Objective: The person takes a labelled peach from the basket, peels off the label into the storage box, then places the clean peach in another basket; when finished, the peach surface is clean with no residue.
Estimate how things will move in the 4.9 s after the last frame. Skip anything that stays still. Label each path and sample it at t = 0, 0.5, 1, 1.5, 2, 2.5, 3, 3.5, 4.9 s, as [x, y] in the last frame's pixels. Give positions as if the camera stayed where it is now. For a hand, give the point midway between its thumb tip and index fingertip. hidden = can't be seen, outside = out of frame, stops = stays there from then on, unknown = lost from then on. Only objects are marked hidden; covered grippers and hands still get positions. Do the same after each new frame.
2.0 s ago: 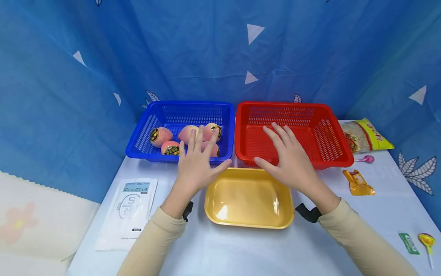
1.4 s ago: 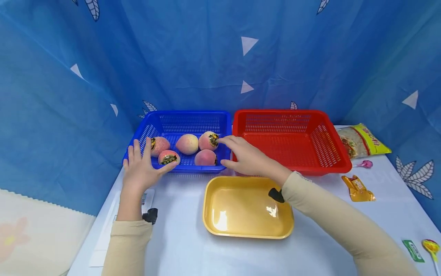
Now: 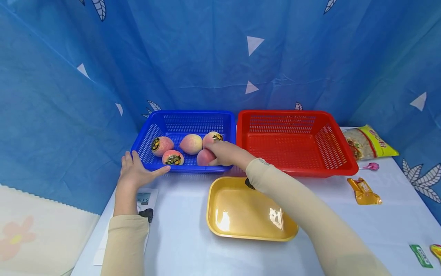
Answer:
pink and yellow peach: [207, 158] [209, 146] [224, 142] [239, 145] [248, 153] [255, 160] [259, 165] [262, 167] [282, 164]
black and gold round label: hidden [219, 144] [236, 141] [248, 142] [253, 151] [255, 158] [257, 164] [259, 169] [269, 218]
right hand: [203, 156] [203, 147] [220, 142] [233, 146] [242, 154] [246, 162] [248, 166] [250, 168] [275, 164]

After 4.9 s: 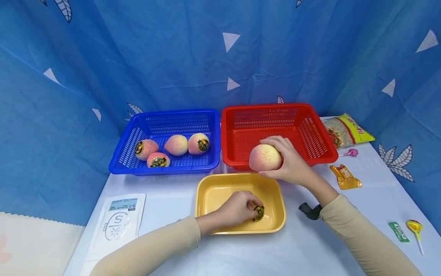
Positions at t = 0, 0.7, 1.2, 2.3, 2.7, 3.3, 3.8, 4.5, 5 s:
pink and yellow peach: [265, 158] [269, 159] [277, 154] [289, 135] [289, 133] [289, 135] [290, 136] [294, 136] [297, 137]
left hand: [260, 213] [262, 206] [246, 170] [229, 152] stops
right hand: [260, 159] [264, 159] [273, 154] [287, 133] [287, 131] [289, 134] [291, 134] [291, 132] [260, 128]

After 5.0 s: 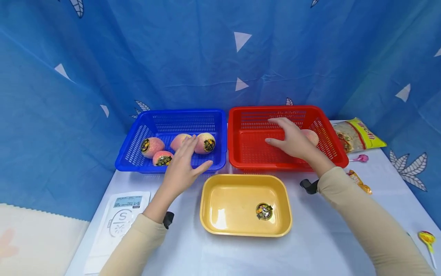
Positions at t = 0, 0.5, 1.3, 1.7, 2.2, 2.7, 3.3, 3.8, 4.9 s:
pink and yellow peach: [205, 143] [205, 143] [202, 144] [202, 145] [202, 147] [201, 149] [199, 153] [197, 149] [236, 145]
black and gold round label: [209, 145] [209, 145] hidden hidden hidden [196, 149] [195, 154] [194, 149] [234, 145]
left hand: [203, 150] [151, 151] [136, 156] unknown
right hand: [268, 130] [224, 138] [197, 141] [196, 142] [196, 145] [193, 147] [191, 156] [188, 151] [228, 146]

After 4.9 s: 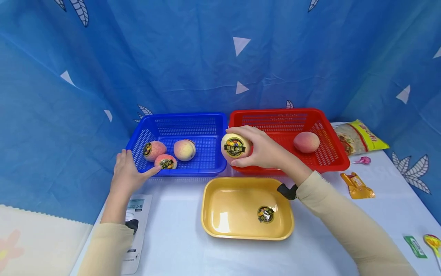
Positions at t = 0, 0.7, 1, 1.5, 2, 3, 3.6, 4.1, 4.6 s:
pink and yellow peach: [236, 147] [245, 155] [246, 156] [246, 155] [248, 157] [259, 155] [278, 152] [281, 151] [284, 150]
black and gold round label: [234, 147] [244, 156] [244, 159] [244, 160] [245, 162] [252, 165] [257, 201] [258, 210] [259, 212]
left hand: [141, 158] [222, 155] [239, 160] [241, 160] [243, 161] [252, 166] [259, 203] [261, 214] [259, 212]
right hand: [228, 148] [238, 156] [237, 159] [238, 159] [240, 160] [252, 158] [270, 153] [274, 151] [277, 150]

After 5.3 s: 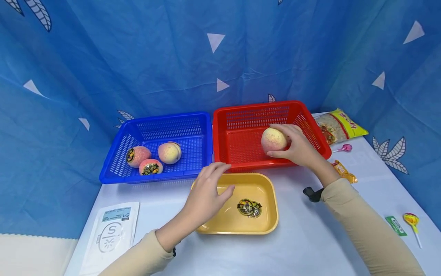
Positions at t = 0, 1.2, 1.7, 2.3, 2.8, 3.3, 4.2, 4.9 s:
right hand: [269, 139] [265, 135] [264, 136] [243, 133] [193, 146] [159, 162] [151, 169] [139, 167]

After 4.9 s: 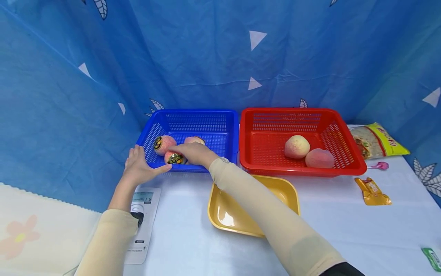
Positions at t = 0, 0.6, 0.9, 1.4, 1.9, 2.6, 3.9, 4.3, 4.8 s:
pink and yellow peach: [176, 157] [180, 158] [181, 158] [185, 155] [198, 146] [243, 139] [257, 154] [259, 156] [261, 157]
black and gold round label: [176, 159] [178, 161] [179, 160] [182, 158] [195, 147] [241, 140] [256, 158] [256, 161] [256, 164]
right hand: [166, 155] [177, 157] [177, 157] [180, 157] [194, 148] [240, 140] [254, 155] [256, 157] [258, 158]

